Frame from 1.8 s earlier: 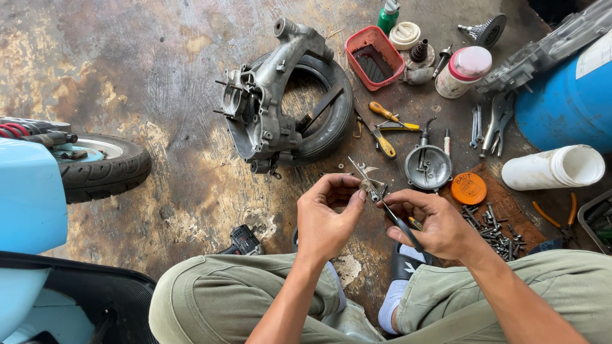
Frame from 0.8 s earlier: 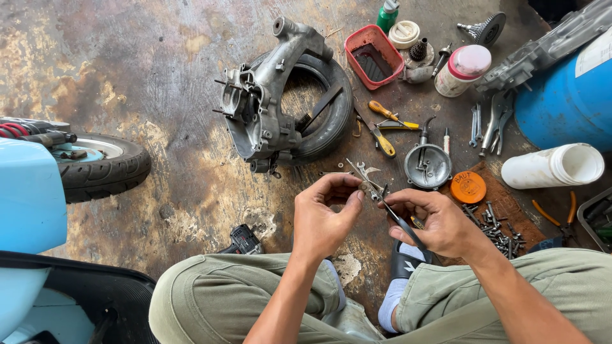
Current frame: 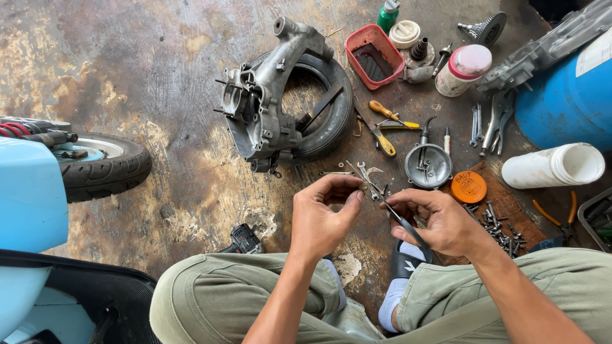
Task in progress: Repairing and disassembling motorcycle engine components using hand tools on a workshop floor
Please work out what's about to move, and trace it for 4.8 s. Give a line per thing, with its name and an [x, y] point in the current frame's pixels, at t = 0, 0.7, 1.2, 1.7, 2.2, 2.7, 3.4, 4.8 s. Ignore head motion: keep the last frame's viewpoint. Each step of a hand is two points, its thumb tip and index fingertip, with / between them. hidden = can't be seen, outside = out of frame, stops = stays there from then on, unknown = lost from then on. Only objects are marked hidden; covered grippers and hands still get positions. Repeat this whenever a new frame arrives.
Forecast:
black-handled scissors: [393, 213] [395, 214] [395, 214] [397, 215] [398, 216] [400, 218] [375, 204] [361, 216]
small paper gasket ring: [364, 187] [365, 189] [365, 189] [364, 191] [363, 194] [361, 196] [343, 178] [310, 145]
left hand: [360, 197]/[361, 185] [360, 200]/[361, 189] [360, 200]/[361, 189] [359, 201]/[361, 190] [358, 203]/[354, 197] [357, 204]/[346, 201] [342, 185]/[348, 172] [310, 149]/[310, 145]
right hand: [393, 231]/[386, 208] [396, 231]/[387, 209] [395, 233]/[386, 211] [396, 232]/[387, 212] [400, 234]/[390, 217] [402, 233]/[391, 218] [387, 227]/[384, 206] [345, 162]/[345, 156]

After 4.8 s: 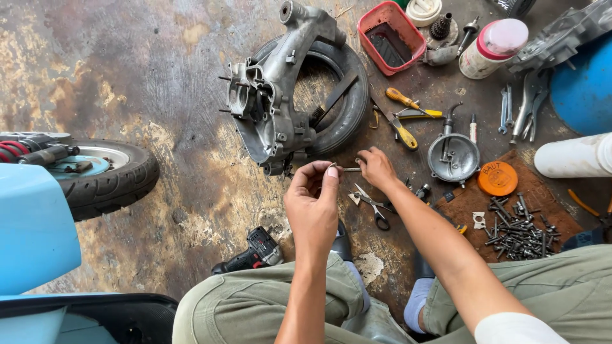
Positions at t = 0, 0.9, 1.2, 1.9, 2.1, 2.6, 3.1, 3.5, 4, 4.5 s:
small paper gasket ring: [333, 166] [361, 178] [383, 195] [415, 228] [417, 227] [419, 225] [429, 230] [428, 227] [432, 230] [437, 235]
small round metal plug: hidden [385, 168] [426, 197] [432, 231] [436, 232] [439, 236] [438, 233] [437, 234] [440, 236] [447, 242]
left hand: [333, 171]/[333, 166] [356, 179]/[354, 174] [382, 200]/[378, 185] [415, 232]/[413, 222] [414, 233]/[411, 220] [415, 232]/[411, 222] [424, 235]/[424, 223] [424, 234]/[426, 226] [426, 236]/[432, 231] [430, 241]/[439, 236]
right hand: [360, 161]/[359, 155] [381, 165]/[381, 154] [439, 195]/[427, 181] [441, 232]/[438, 214] [442, 236]/[441, 222] [442, 240]/[442, 229] [440, 240]/[441, 231] [434, 240]/[437, 228] [443, 238]/[435, 231] [449, 242]/[435, 235]

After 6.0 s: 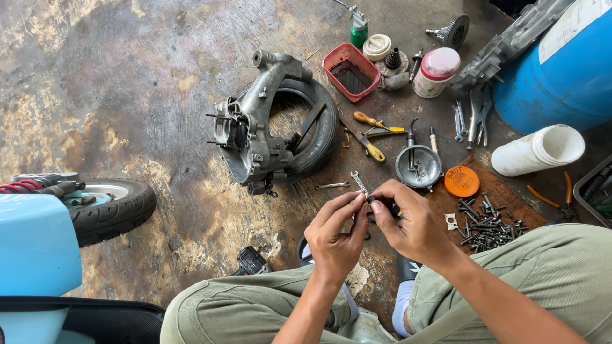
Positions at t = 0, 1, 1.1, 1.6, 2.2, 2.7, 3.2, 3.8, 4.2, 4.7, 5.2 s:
left hand: [363, 204]/[365, 196] [371, 211]/[367, 207] [372, 210]/[367, 206] [370, 209]/[366, 210] [367, 209]/[365, 207] [370, 210]/[367, 209] [369, 210]/[367, 211] [375, 214]/[365, 213] [375, 215]/[370, 196] [372, 214]/[372, 199] [375, 215]/[376, 200]
right hand: [376, 203]/[371, 199] [379, 205]/[368, 202] [379, 205]/[368, 200] [382, 203]/[377, 218] [376, 206]/[371, 203] [381, 202]/[374, 214] [382, 202]/[374, 211] [389, 202]/[373, 210] [383, 210]/[372, 205] stops

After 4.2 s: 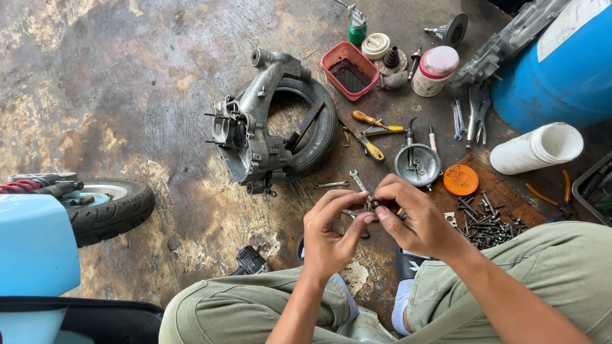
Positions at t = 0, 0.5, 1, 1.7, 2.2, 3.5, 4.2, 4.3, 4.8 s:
right hand: [380, 208]/[369, 203] [378, 208]/[369, 202] [381, 207]/[373, 201] [383, 204]/[376, 212] [381, 202]/[378, 213] [380, 206]/[376, 214] stops

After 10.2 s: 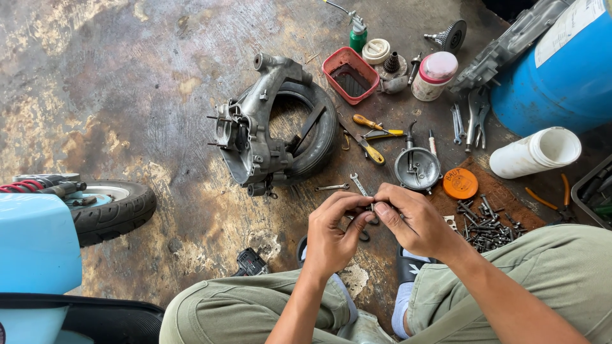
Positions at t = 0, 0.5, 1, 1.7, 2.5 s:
right hand: [382, 202]/[372, 211] [380, 203]/[372, 210] [380, 202]/[371, 208] [374, 207]/[368, 199] [374, 210]/[371, 206]

